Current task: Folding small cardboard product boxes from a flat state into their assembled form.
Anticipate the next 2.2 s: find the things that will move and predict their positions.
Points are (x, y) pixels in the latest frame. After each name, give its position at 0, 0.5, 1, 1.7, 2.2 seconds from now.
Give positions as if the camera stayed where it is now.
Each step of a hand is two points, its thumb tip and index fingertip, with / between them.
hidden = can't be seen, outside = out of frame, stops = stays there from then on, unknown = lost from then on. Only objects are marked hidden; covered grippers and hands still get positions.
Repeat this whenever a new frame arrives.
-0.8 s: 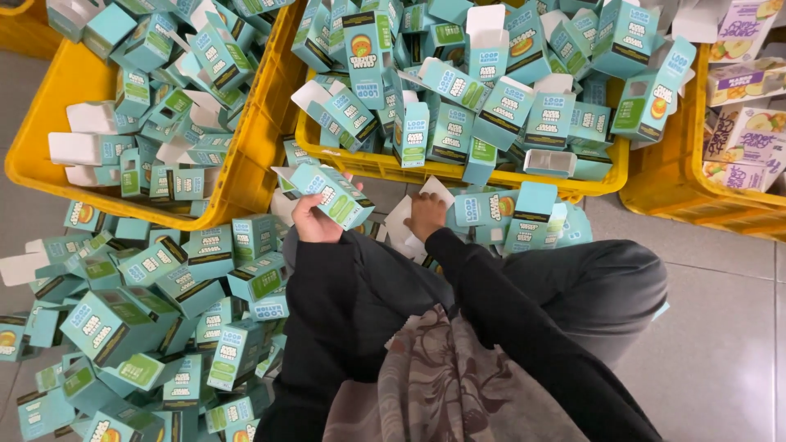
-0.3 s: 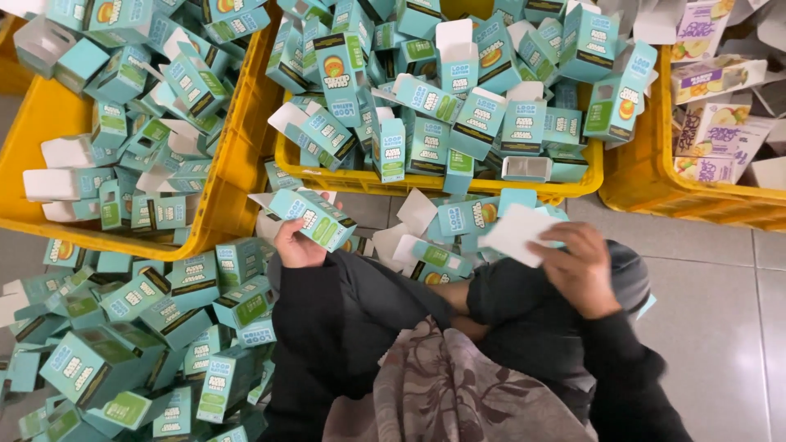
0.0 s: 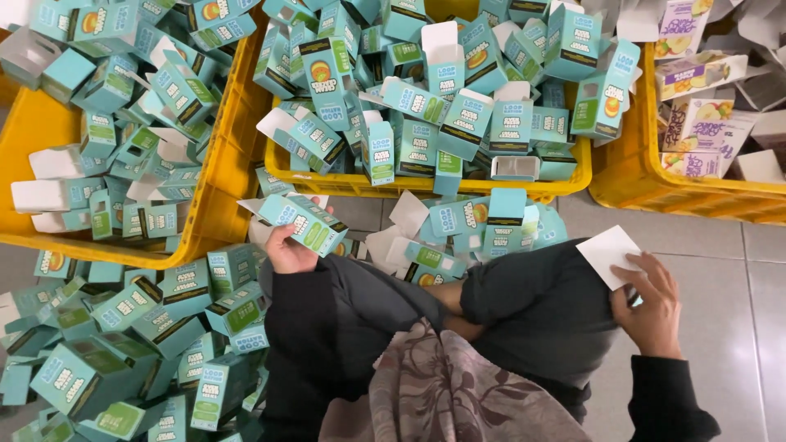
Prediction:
teal product box: (301, 223) (301, 224) (389, 240) (451, 236) (438, 236)
white cardboard insert: (610, 255) (624, 256) (612, 253) (502, 246) hidden
left hand: (291, 229)/(291, 194) (291, 229)/(289, 195) (391, 260)/(381, 211) (450, 264)/(440, 200) (451, 260)/(434, 201)
right hand: (624, 292)/(618, 271) (631, 276)/(640, 252) (623, 278)/(621, 247) (514, 243)/(486, 251) (479, 255)/(455, 254)

